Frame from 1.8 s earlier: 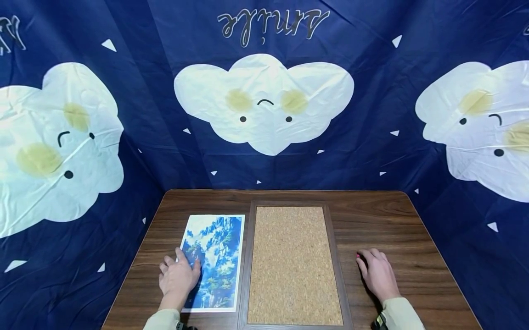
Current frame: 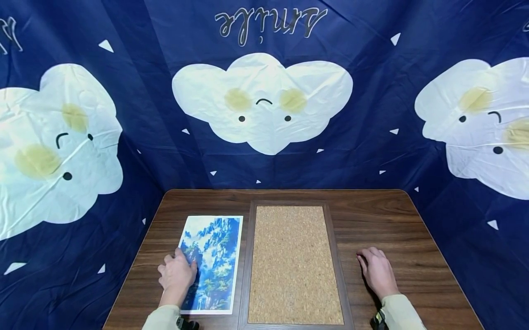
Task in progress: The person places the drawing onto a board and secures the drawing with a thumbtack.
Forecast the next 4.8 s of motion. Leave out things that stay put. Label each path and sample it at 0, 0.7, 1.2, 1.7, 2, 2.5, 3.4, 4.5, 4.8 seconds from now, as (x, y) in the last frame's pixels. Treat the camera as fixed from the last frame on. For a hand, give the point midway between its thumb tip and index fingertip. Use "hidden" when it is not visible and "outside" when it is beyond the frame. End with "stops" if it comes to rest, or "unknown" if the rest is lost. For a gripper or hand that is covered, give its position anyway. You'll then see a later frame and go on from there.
left hand: (177, 259) (176, 258) (176, 257) (175, 257) (173, 259) (169, 260) (164, 260) (162, 258) (167, 260)

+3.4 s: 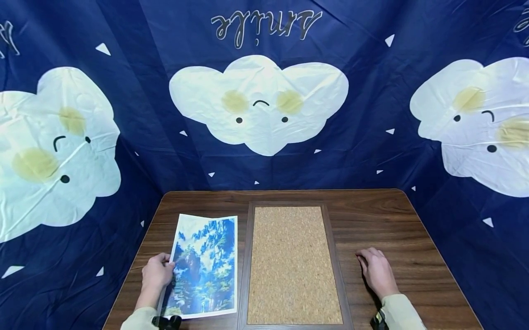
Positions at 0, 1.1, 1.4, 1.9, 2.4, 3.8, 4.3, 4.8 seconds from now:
blue landscape drawing: (203, 264) (202, 260) (206, 262) (214, 263) (223, 263) (244, 261) (250, 262) (254, 263)
left hand: (162, 262) (161, 260) (166, 261) (175, 263) (185, 262) (206, 259) (213, 260) (216, 259)

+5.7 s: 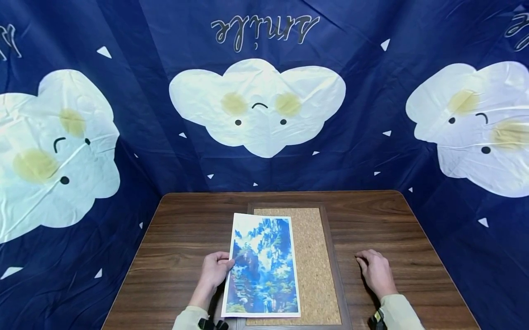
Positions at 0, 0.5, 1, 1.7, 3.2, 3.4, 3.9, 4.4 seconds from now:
blue landscape drawing: (262, 264) (266, 264) (271, 264) (277, 263) (286, 263) stops
left hand: (225, 261) (230, 260) (235, 260) (241, 259) (249, 259) stops

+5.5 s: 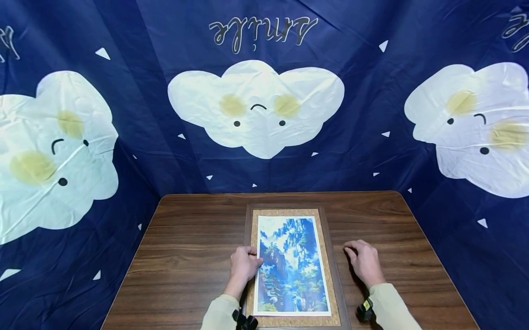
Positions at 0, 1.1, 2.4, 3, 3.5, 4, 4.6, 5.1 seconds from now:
small pink thumbtack: (344, 247) (328, 237) (308, 229) (301, 227) (297, 225) (294, 223) (292, 220) (292, 219)
right hand: (339, 248) (323, 237) (301, 230) (293, 229) (289, 227) (287, 224) (284, 221) (284, 220)

